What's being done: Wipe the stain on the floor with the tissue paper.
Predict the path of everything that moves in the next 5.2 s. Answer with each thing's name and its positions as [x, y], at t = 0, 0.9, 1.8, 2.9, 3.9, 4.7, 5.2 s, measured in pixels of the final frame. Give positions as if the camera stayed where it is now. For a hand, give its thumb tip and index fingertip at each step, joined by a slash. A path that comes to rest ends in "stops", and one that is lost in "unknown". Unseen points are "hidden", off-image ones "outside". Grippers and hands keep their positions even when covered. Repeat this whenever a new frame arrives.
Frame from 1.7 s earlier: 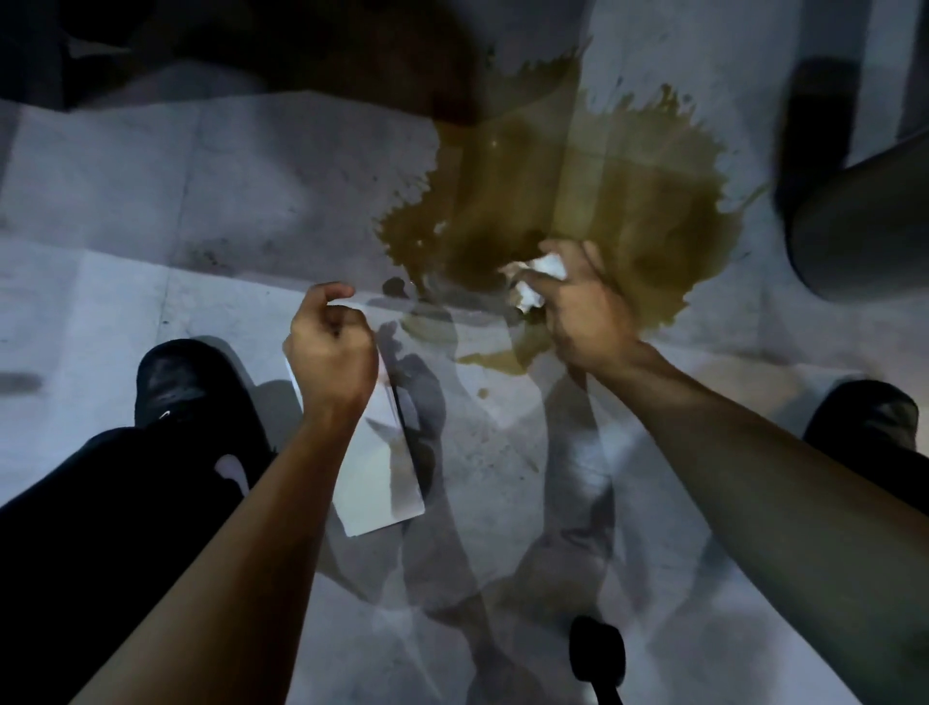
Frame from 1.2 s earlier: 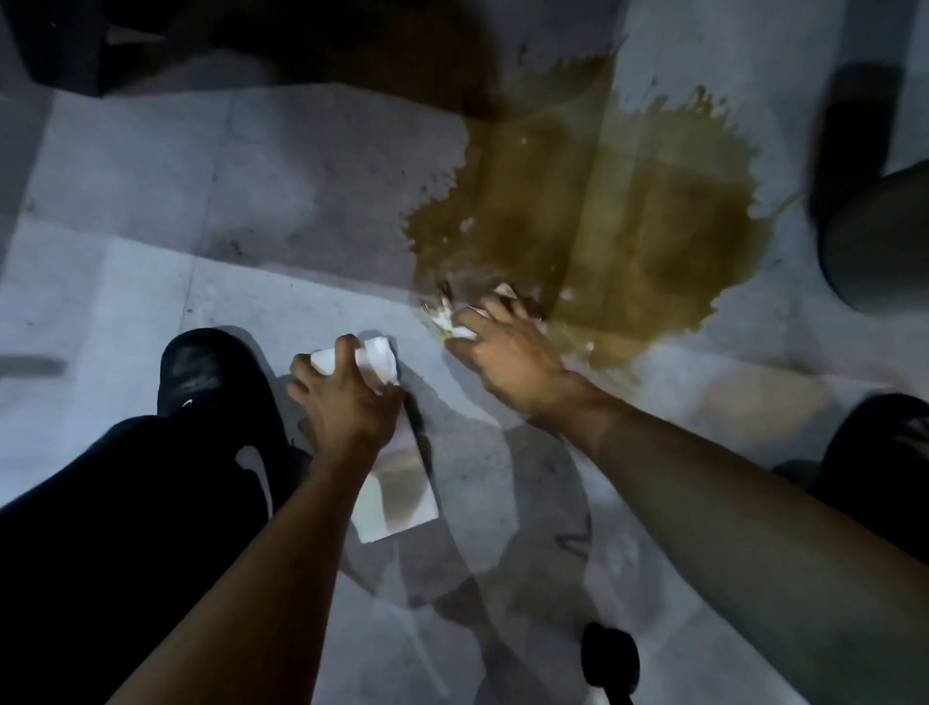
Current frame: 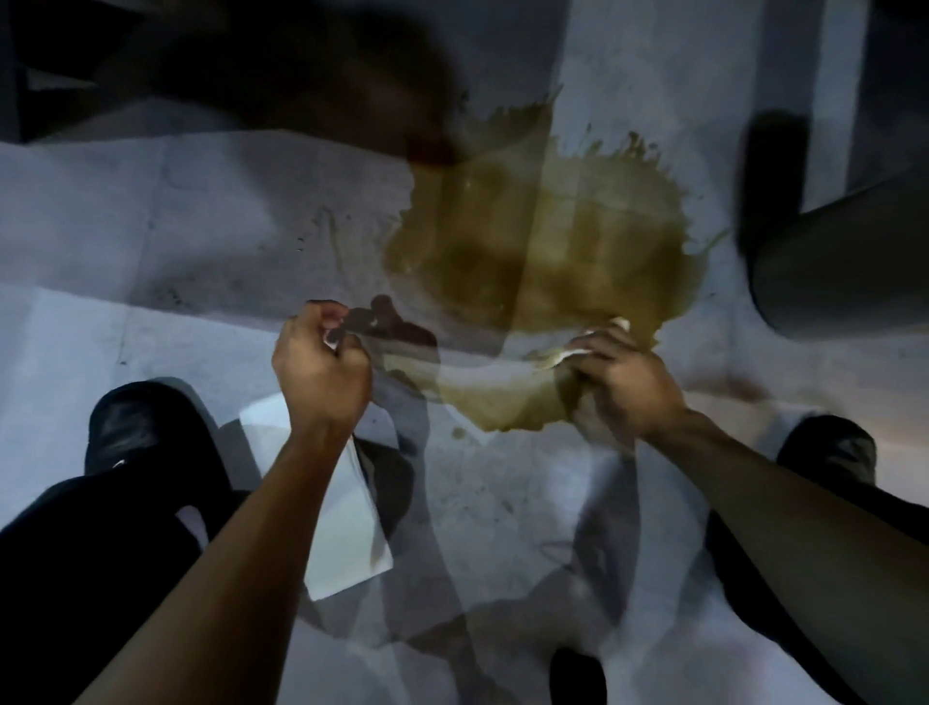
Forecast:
crumpled tissue wad: [578, 349] [552, 403] [543, 414] [436, 355] [547, 425] [622, 378] [554, 396]
left hand: [347, 332]/[347, 316] [451, 358]/[466, 334] [391, 368]/[398, 336] [340, 320]/[358, 307] [328, 325]/[318, 252] [485, 414]/[446, 364] [500, 427]/[447, 363]
right hand: [590, 386]/[566, 363] [541, 414]/[563, 384] [549, 439]/[531, 415] [445, 390]/[413, 371] [554, 452]/[531, 442] [618, 414]/[603, 391] [544, 422]/[554, 420]

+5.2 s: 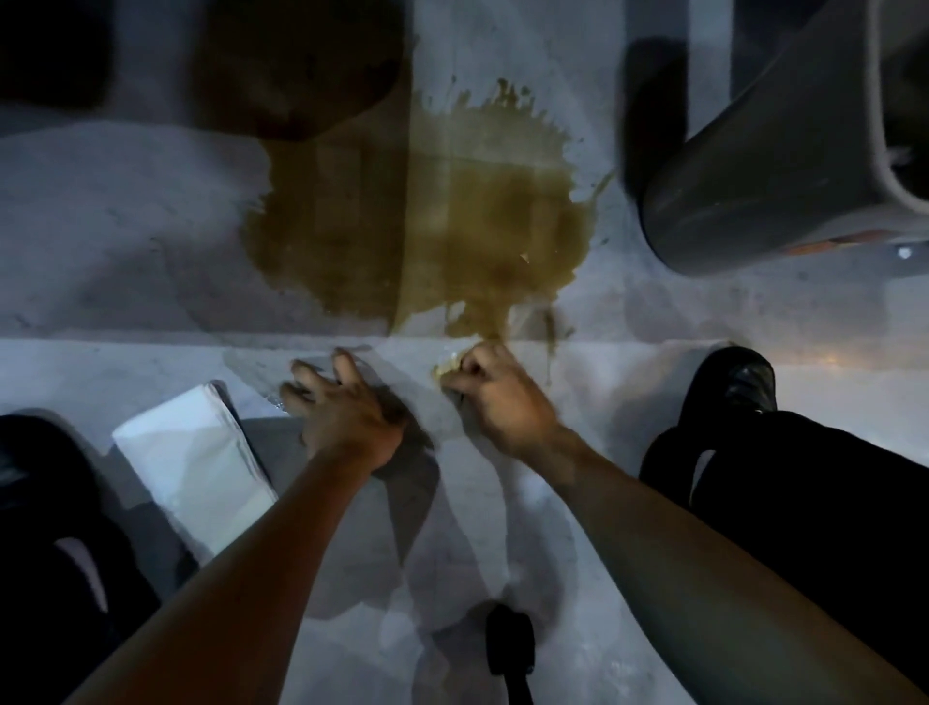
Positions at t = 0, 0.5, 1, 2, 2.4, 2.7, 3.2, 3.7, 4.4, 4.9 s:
crumpled tissue wad: [453, 368] [462, 316] [541, 239] [487, 247] [595, 206] [592, 128] [500, 302] [518, 334] [602, 245] [517, 304]
left hand: [405, 407]/[342, 350] [405, 413]/[346, 350] [402, 423]/[359, 365] [402, 421]/[353, 361] [405, 423]/[366, 364] unknown
right hand: [446, 396]/[456, 392] [470, 343]/[445, 318] [540, 258]/[534, 241] [492, 260]/[482, 240] [601, 218]/[594, 194] [599, 139]/[591, 132] [512, 303]/[501, 277] [520, 344]/[522, 326] [605, 255]/[599, 254] [516, 316]/[517, 279]

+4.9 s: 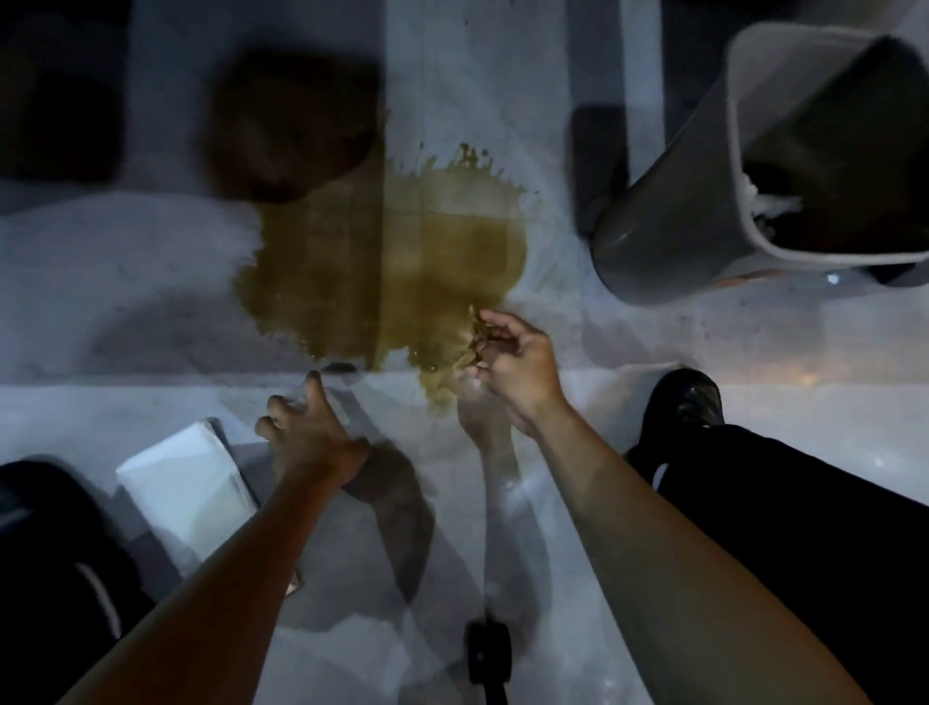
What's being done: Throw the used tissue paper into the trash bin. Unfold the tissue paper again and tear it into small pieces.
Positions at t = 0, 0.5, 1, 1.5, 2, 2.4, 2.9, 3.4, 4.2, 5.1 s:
crumpled tissue wad: [478, 342] outside hidden hidden hidden hidden hidden hidden hidden hidden
folded white tissue paper stack: [197, 497] [197, 497] [197, 497] [197, 497] [223, 513] [203, 515] outside hidden hidden hidden
left hand: [371, 437]/[321, 382] [496, 283]/[481, 261] [277, 409]/[260, 374] [182, 562]/[110, 523] [244, 630]/[269, 545] [231, 591]/[218, 530] outside unknown
right hand: [477, 352]/[477, 320] outside [497, 300]/[507, 286] [346, 523]/[360, 521] [346, 527]/[354, 526] [342, 520]/[354, 523] outside/[54, 425] unknown

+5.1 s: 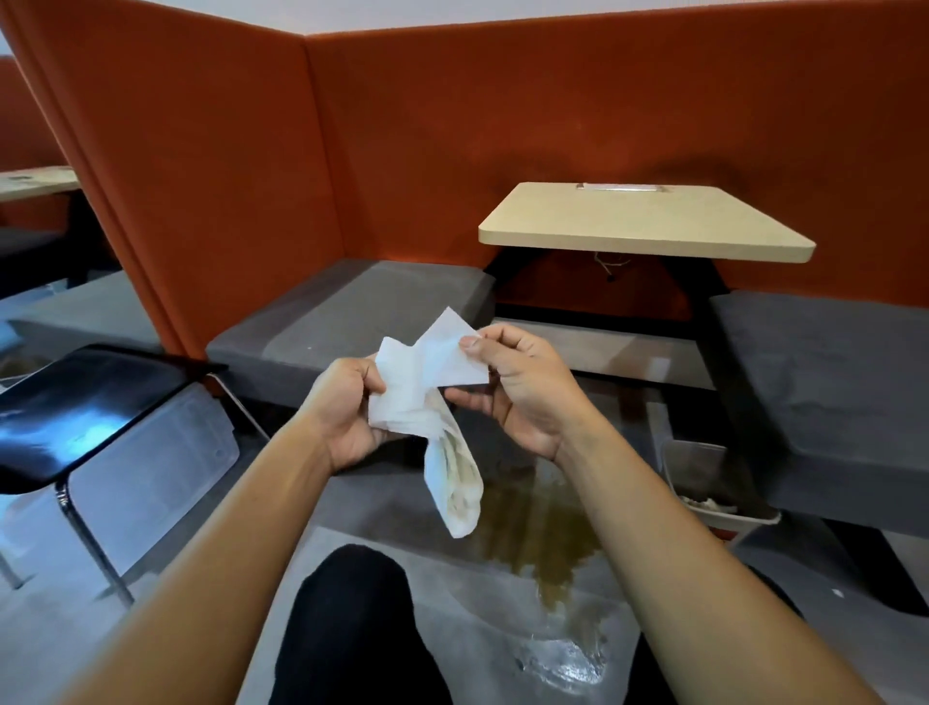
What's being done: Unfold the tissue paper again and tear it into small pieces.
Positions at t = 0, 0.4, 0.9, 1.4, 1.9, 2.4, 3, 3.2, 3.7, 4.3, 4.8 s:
folded white tissue paper stack: [428, 414] [373, 512] [361, 545] [412, 453] [543, 363] [503, 352] [498, 353] [521, 388] [571, 478] [520, 426] [510, 342]
left hand: [380, 395]/[417, 362] [386, 428]/[429, 418] [387, 493]/[396, 474] [434, 394]/[435, 375] [538, 339]/[541, 327] [494, 289]/[497, 284] [479, 329]/[481, 324] [508, 376]/[510, 378] [539, 412]/[559, 421] [530, 398]/[528, 393] [507, 274]/[508, 267]
right hand: [460, 343]/[466, 348] [447, 373]/[421, 350] [424, 399]/[413, 403] [490, 322]/[478, 309] [598, 298]/[577, 293] [534, 422]/[524, 434] [574, 392]/[549, 404] [573, 349]/[551, 355] [562, 369]/[552, 375] [562, 445]/[564, 453] [579, 511]/[574, 532]

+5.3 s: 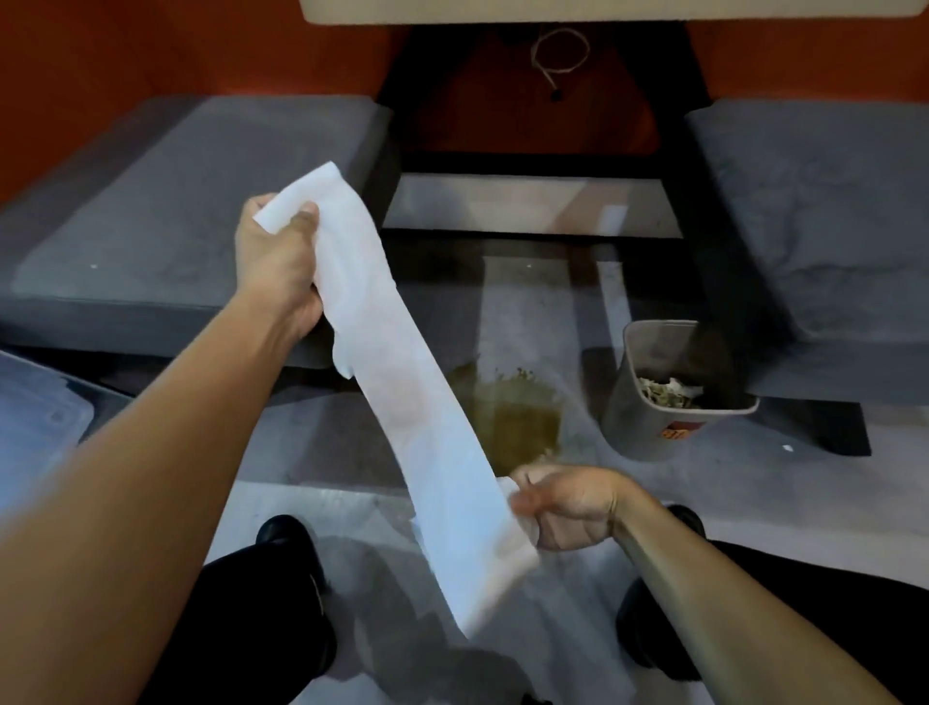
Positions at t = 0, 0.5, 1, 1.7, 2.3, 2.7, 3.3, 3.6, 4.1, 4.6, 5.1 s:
folded white tissue paper stack: [370, 320] [419, 403] [465, 502] [412, 425] [328, 365] [273, 250] [184, 296] [199, 311] [251, 330] [247, 332] [279, 334]
left hand: [311, 210]/[299, 204] [403, 372]/[404, 353] [420, 426]/[491, 437] [394, 351]/[415, 324] [267, 307]/[321, 292] unknown
right hand: [493, 494]/[459, 508] [513, 299]/[471, 300] [508, 286]/[505, 290] [448, 375]/[404, 379] [495, 319]/[477, 313] [538, 389]/[517, 368] [542, 438]/[529, 419] [502, 409]/[503, 411] [524, 421]/[509, 372] [462, 408]/[484, 416] [497, 414]/[482, 411]

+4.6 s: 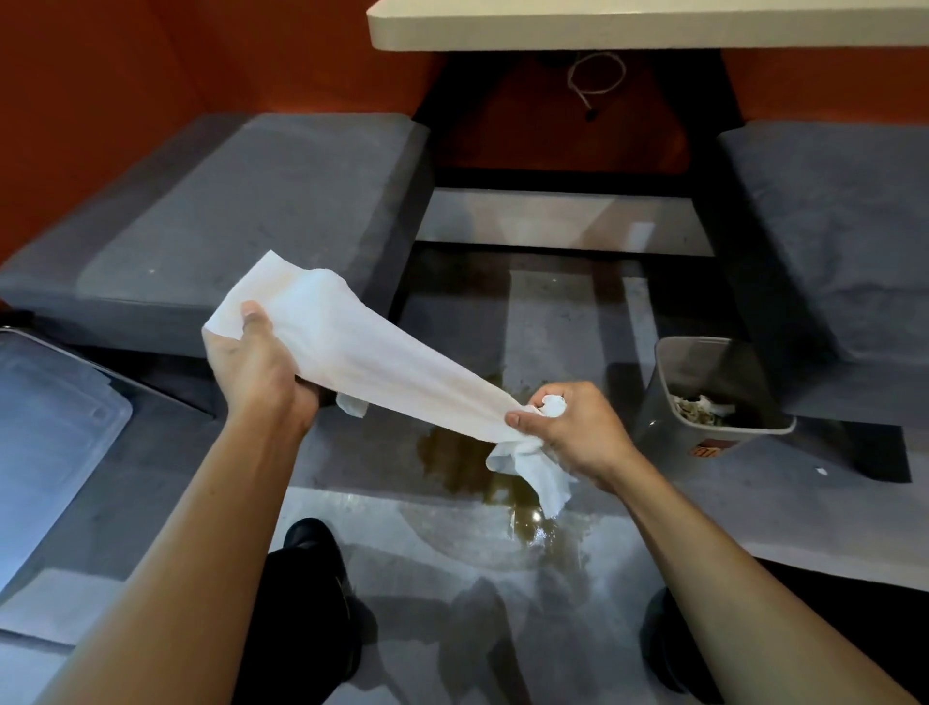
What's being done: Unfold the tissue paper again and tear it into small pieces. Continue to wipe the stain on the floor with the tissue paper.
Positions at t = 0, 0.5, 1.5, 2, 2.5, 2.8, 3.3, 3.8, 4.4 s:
folded white tissue paper stack: [327, 334] [345, 337] [399, 561] [396, 603] [382, 612] [406, 574] stops
white tissue piece: hidden [533, 441] [569, 463] [561, 496] [583, 487] [582, 495] [544, 496] [601, 476] [557, 493]
left hand: [258, 306]/[255, 300] [267, 319]/[264, 318] [353, 530]/[357, 529] [368, 582]/[374, 582] [362, 578]/[338, 571] [461, 505]/[458, 495] [545, 511]/[537, 489] [495, 482]/[498, 466] [431, 508]/[414, 469]
right hand: [506, 416]/[527, 425] [538, 424]/[525, 420] [576, 470]/[573, 466] [564, 490]/[568, 485] [594, 488]/[600, 480] [602, 503]/[593, 496] [535, 527]/[543, 482] [608, 480]/[609, 461] [561, 512]/[560, 493]

